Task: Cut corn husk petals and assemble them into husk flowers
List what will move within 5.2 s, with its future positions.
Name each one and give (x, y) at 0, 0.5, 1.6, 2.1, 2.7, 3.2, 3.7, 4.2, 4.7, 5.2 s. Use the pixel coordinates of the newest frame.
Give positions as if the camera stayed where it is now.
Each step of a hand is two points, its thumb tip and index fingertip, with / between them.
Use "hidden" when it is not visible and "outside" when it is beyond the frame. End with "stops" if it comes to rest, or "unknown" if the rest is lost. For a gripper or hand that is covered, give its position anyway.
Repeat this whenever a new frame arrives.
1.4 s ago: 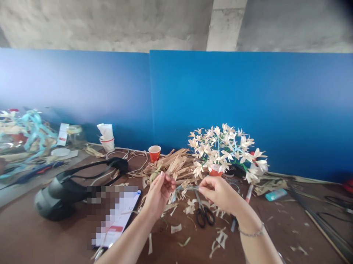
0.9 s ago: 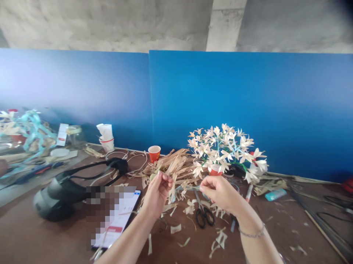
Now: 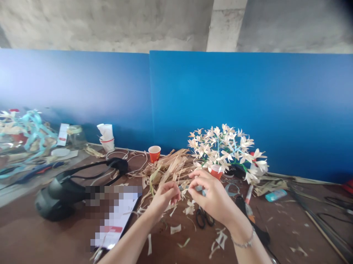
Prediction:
thin corn husk strip: (180, 182) (186, 189) (184, 192) (178, 183) (180, 184) (182, 186) (178, 182) (179, 182) stops
left hand: (181, 189)/(179, 198) (183, 195)/(185, 197) (186, 198)/(184, 198) (181, 186)/(179, 189) (179, 183)/(178, 185) (183, 192)/(183, 188) (169, 178)/(169, 179) (166, 176)/(166, 176) (164, 175)/(163, 176) (162, 172)/(161, 173)
right hand: (194, 188)/(191, 194) (193, 185)/(192, 190) (184, 189)/(188, 188) (185, 191)/(176, 187) (186, 186)/(182, 188) (185, 189)/(183, 190) (190, 189)/(184, 188) (193, 188)/(190, 191) (197, 188)/(195, 192) (200, 188)/(199, 191)

